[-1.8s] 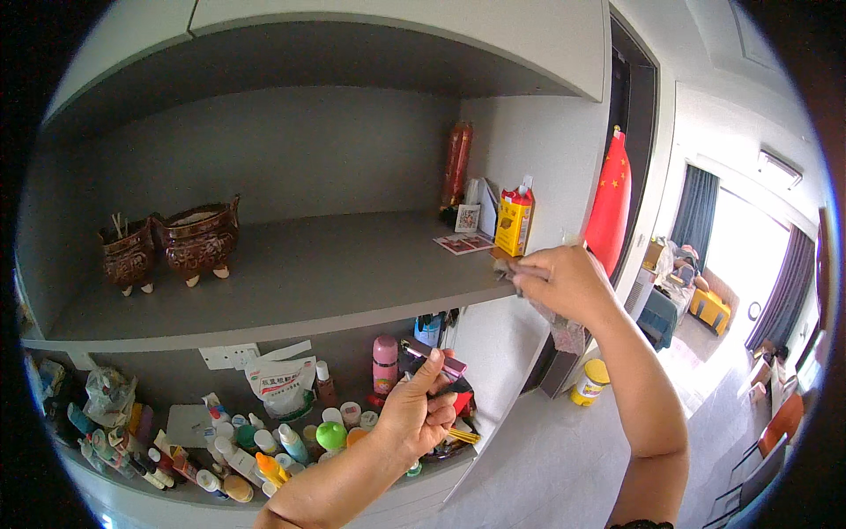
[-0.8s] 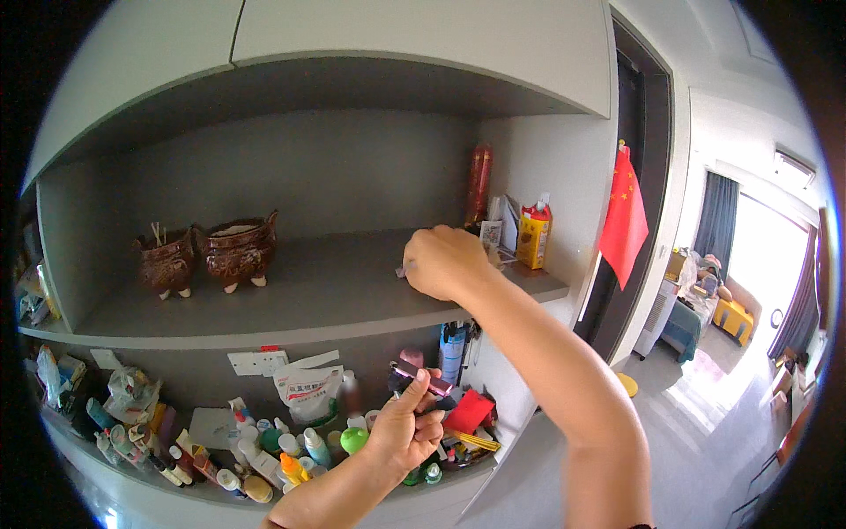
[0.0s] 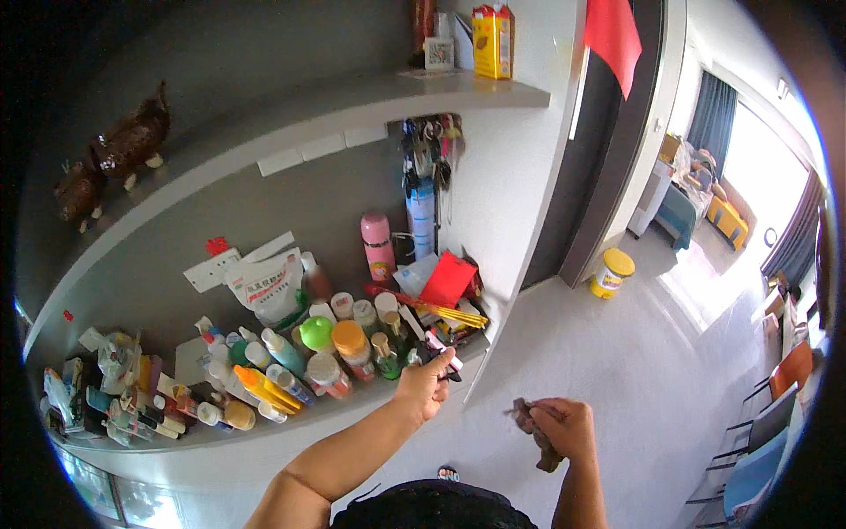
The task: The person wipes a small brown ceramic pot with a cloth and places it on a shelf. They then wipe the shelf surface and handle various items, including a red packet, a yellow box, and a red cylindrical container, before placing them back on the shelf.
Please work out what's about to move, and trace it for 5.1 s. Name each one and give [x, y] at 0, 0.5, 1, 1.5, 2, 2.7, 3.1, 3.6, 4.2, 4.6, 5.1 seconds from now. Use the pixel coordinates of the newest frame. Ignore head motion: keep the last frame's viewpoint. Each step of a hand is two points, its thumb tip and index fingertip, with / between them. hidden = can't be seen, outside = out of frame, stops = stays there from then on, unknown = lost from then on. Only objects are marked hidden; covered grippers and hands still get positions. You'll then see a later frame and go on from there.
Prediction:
grey-pink cleaning cloth: [535, 430] [541, 450] [546, 450] [508, 394] [496, 382] [483, 417] [477, 436] [478, 441] [514, 450] [525, 452] [510, 438]
purple cosmetic tubes: [443, 350] [461, 340] [463, 336] [461, 339] hidden hidden hidden hidden hidden hidden hidden
small black clip: [451, 376] [470, 358] [467, 361] [465, 365] [462, 369] [446, 374] [383, 397] [374, 384] [494, 352] [500, 355] hidden
left hand: [451, 350]/[441, 361] [462, 332]/[459, 349] [466, 325]/[462, 342] [464, 329]/[468, 336] [447, 346]/[455, 355] [409, 357]/[451, 362] [384, 402]/[374, 391] [378, 400]/[378, 385] [481, 342]/[483, 351] [489, 339]/[494, 356] [467, 384]/[448, 387]
right hand: [537, 414]/[537, 406] [542, 434]/[540, 431] [547, 433]/[545, 431] [502, 375]/[507, 357] [477, 362]/[481, 328] [468, 397]/[472, 387] [461, 418]/[463, 410] [462, 426]/[464, 417] [506, 431]/[508, 427] [518, 431]/[519, 428] [500, 419]/[500, 415]

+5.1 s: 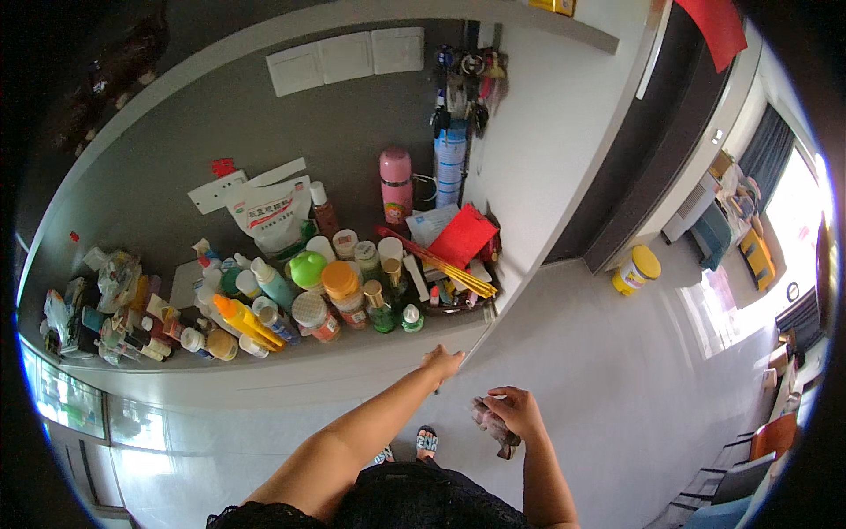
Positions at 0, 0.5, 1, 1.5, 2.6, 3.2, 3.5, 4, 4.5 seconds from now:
grey-pink cleaning cloth: [493, 425] [489, 414] [630, 98] [687, 87] [658, 45] outside [581, 8] [568, 149] [614, 100]
yellow and red box: [553, 5] [553, 5] [553, 5] outside [421, 166] outside outside outside outside
left hand: [464, 353]/[443, 351] [466, 354]/[466, 348] [415, 54]/[417, 39] [581, 15]/outside [389, 182]/[443, 75] outside outside outside [591, 25]/outside
right hand: [487, 401]/[489, 396] [473, 394]/[476, 384] [674, 65]/[673, 69] [728, 67]/[725, 74] outside/[677, 6] outside [584, 9]/[597, 15] [598, 142]/[599, 132] [636, 82]/[638, 76]

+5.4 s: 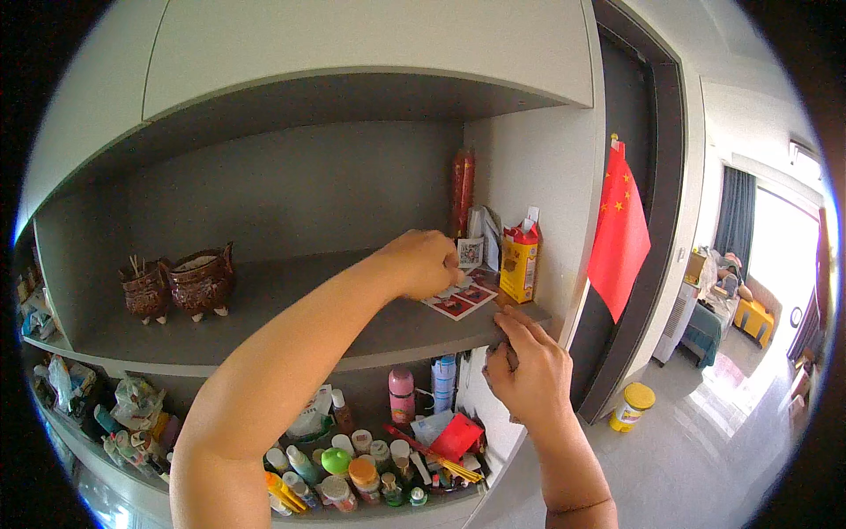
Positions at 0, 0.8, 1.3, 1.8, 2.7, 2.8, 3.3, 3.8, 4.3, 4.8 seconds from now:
grey-pink cleaning cloth: [502, 360] [503, 359] [498, 371] [501, 390] [501, 380] [502, 379] [503, 373] [501, 369] [500, 395] [511, 380]
red portrait photo sheet: [460, 298] [456, 298] [494, 220] [477, 209] [482, 217] [479, 219] [496, 232] [501, 241] [499, 247] [508, 215]
left hand: [459, 286]/[450, 276] [443, 316]/[474, 281] [464, 191]/[468, 185] [472, 211]/[453, 213] [465, 210]/[450, 203] [458, 203]/[452, 193] [478, 202]/[488, 199] [495, 219]/[502, 208] [493, 221]/[496, 210] [492, 199]/[497, 193]
right hand: [505, 347]/[504, 319] [504, 347]/[505, 319] [506, 342]/[508, 315] [503, 355]/[509, 325] [502, 360]/[508, 326] [504, 357]/[512, 326] [504, 355]/[511, 323] [502, 351]/[510, 321] [502, 350]/[513, 317] [507, 318]/[526, 268]

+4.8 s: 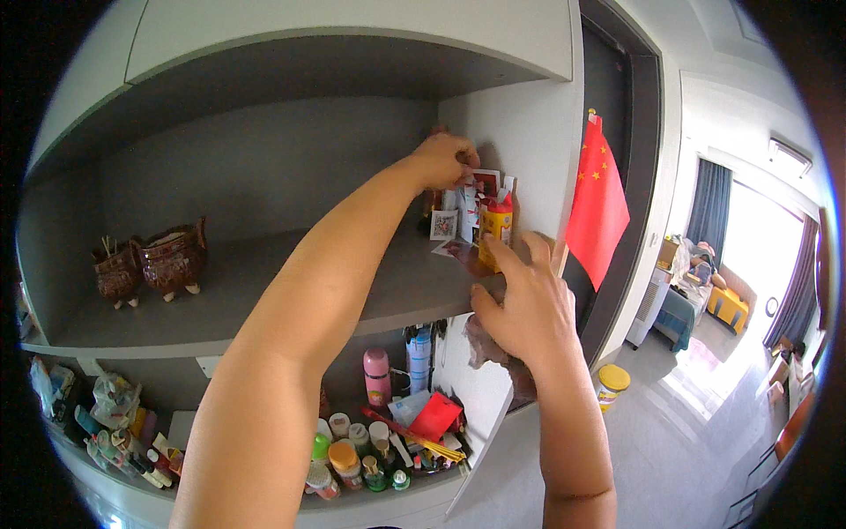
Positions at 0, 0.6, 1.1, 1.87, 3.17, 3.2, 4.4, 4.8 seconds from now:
grey-pink cleaning cloth: [492, 349] [500, 344] [501, 342] [499, 346] [378, 225] [381, 223] [384, 146] [398, 149]
yellow and red box: [496, 231] [492, 233] [486, 229] [483, 229] [486, 216] stops
red portrait photo sheet: [484, 186] [488, 195] [488, 194] [507, 224] stops
left hand: [467, 174]/[471, 169] [483, 186]/[491, 182] [475, 185]/[493, 184] [429, 180]/[435, 177] [345, 346]/[327, 320] [347, 347]/[328, 320] [443, 236]/[438, 219] [448, 244]/[444, 225]
right hand: [486, 286]/[503, 237] [489, 288]/[505, 237] [474, 282]/[496, 239] [467, 278]/[493, 231] [381, 202]/[383, 191] [387, 204]/[388, 193] [410, 155]/[398, 125] [416, 160]/[415, 129]

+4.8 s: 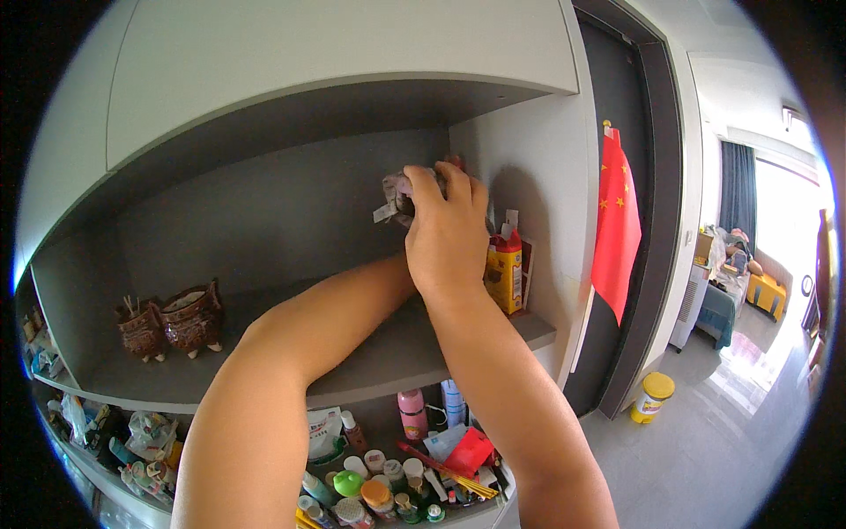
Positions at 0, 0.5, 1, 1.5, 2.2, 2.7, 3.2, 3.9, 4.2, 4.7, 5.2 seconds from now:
grey-pink cleaning cloth: [399, 197] [405, 195] [416, 195] [406, 268] [414, 252] [539, 314] [561, 362] [465, 327] [454, 318] [433, 312] [427, 274]
white holder with QR code: hidden [403, 269] [295, 317] [290, 311] [262, 320] stops
white paper sheet: [475, 251] [475, 251] [475, 251] [475, 251] [475, 251] [475, 251] [450, 281] [294, 368] [213, 335] [183, 293] [173, 300]
left hand: [473, 280]/[469, 258] [416, 291]/[403, 264] [320, 329]/[312, 315] [316, 326]/[302, 310] [291, 306]/[222, 246] [446, 298]/[448, 292] [440, 262]/[435, 261] [273, 409]/[275, 397] [163, 343]/[163, 345] [154, 311]/[160, 300] [369, 295]/[370, 282]
right hand: [421, 206]/[415, 172] [433, 190]/[424, 164] [433, 169]/[426, 147] [401, 243]/[392, 229] [425, 216]/[419, 190] [580, 295]/[591, 258] [593, 343]/[607, 310] [495, 302]/[499, 261] [485, 294]/[485, 255] [456, 287]/[456, 253] [448, 253]/[445, 224]

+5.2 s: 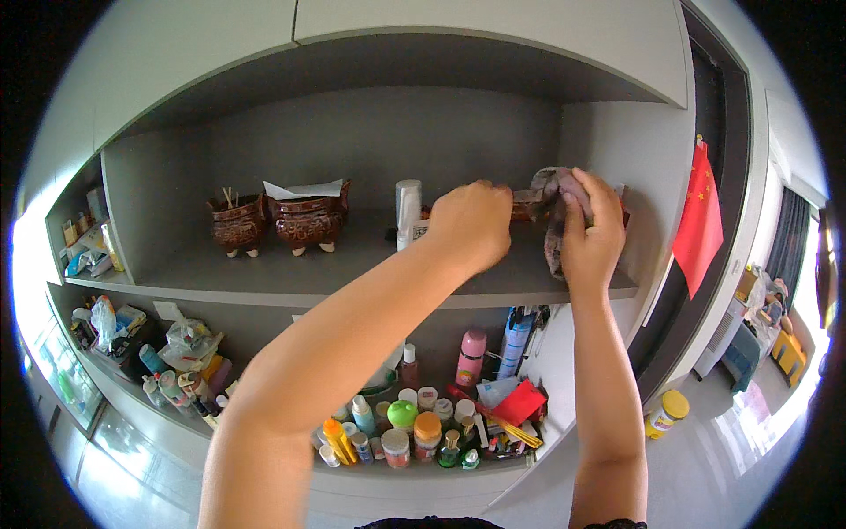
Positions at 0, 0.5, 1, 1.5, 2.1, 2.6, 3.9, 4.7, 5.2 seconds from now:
grey-pink cleaning cloth: [555, 212] [558, 214] [557, 197] [536, 189] [514, 182] [522, 213] [501, 252] [588, 260] [522, 246]
red and gold incense tubes: [522, 205] [516, 213] [506, 230] [374, 291] [446, 223] [448, 217] [433, 208] [432, 202] [423, 199]
left hand: [494, 222]/[495, 211] [493, 228]/[480, 221] [467, 270]/[450, 238] [376, 367]/[351, 314] [407, 303]/[394, 246] [424, 283]/[413, 240] [391, 272]/[381, 227] [383, 278]/[371, 237] [378, 277]/[365, 232]
right hand: [574, 198]/[578, 174] [577, 206]/[583, 183] [581, 180]/[589, 160] [523, 175]/[525, 159] [525, 173]/[509, 154] [531, 226]/[515, 222] [532, 247]/[497, 240] [627, 260]/[592, 236] [552, 234]/[520, 223]

